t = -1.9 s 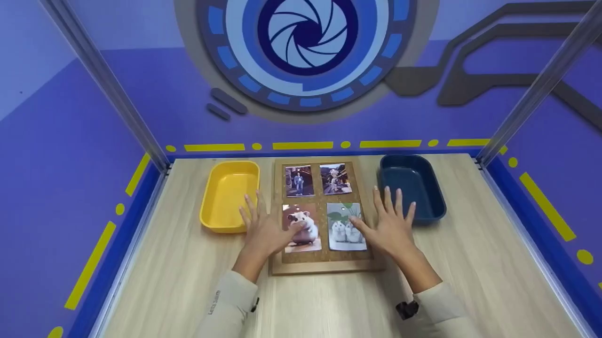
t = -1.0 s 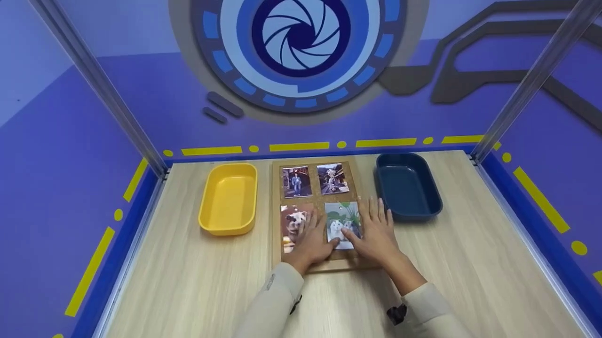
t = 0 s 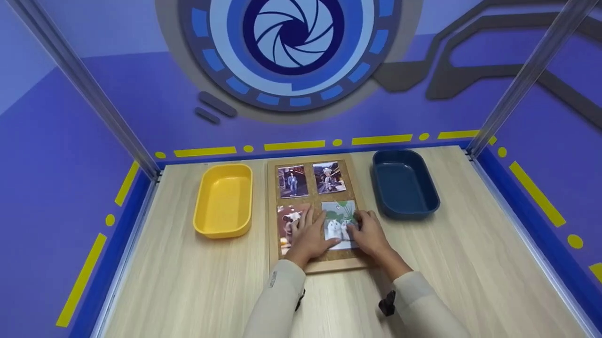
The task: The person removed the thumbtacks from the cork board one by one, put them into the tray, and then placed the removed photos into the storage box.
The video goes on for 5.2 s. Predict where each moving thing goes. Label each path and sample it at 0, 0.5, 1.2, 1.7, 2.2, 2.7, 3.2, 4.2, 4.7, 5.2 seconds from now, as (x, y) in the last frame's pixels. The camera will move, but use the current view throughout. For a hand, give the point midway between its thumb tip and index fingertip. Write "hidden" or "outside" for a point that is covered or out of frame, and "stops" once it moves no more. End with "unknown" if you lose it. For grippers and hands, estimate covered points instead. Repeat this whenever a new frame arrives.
right hand: (354, 222) (347, 218) (343, 211) stops

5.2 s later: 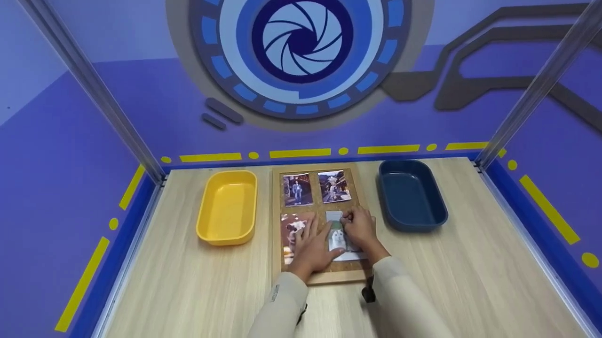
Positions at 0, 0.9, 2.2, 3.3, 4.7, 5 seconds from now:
right hand: (346, 221) (347, 223) (348, 221) (350, 219) (355, 217) (359, 211)

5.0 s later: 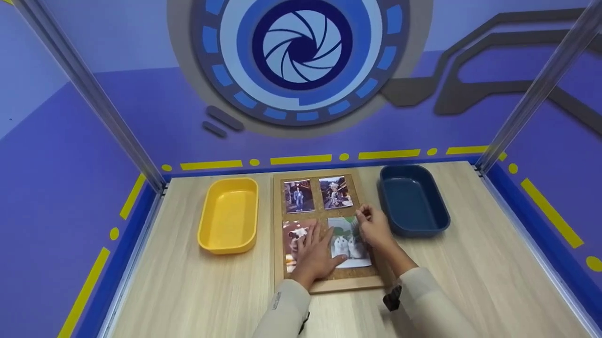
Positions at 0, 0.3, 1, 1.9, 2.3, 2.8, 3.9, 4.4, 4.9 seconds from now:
right hand: (361, 217) (377, 203) (416, 208) (420, 218) (417, 222) (414, 221) (409, 210) (394, 205) (366, 233)

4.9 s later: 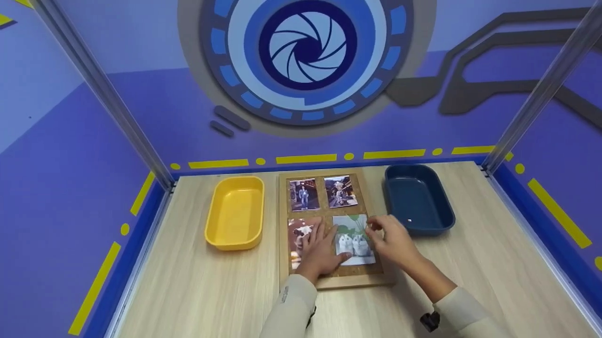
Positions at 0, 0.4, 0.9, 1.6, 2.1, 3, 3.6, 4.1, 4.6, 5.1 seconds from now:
right hand: (370, 231) (364, 245) (367, 246) (367, 239) (366, 237) (365, 236) (370, 236) (366, 240) stops

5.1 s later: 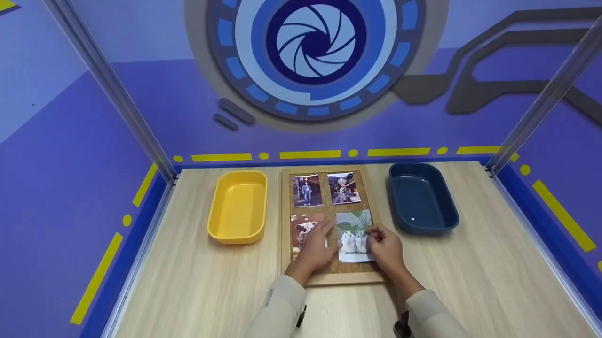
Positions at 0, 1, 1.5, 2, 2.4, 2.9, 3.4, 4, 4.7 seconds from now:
left hand: (340, 234) (308, 228) (269, 229) (212, 233) (196, 237) (212, 232) (215, 228) stops

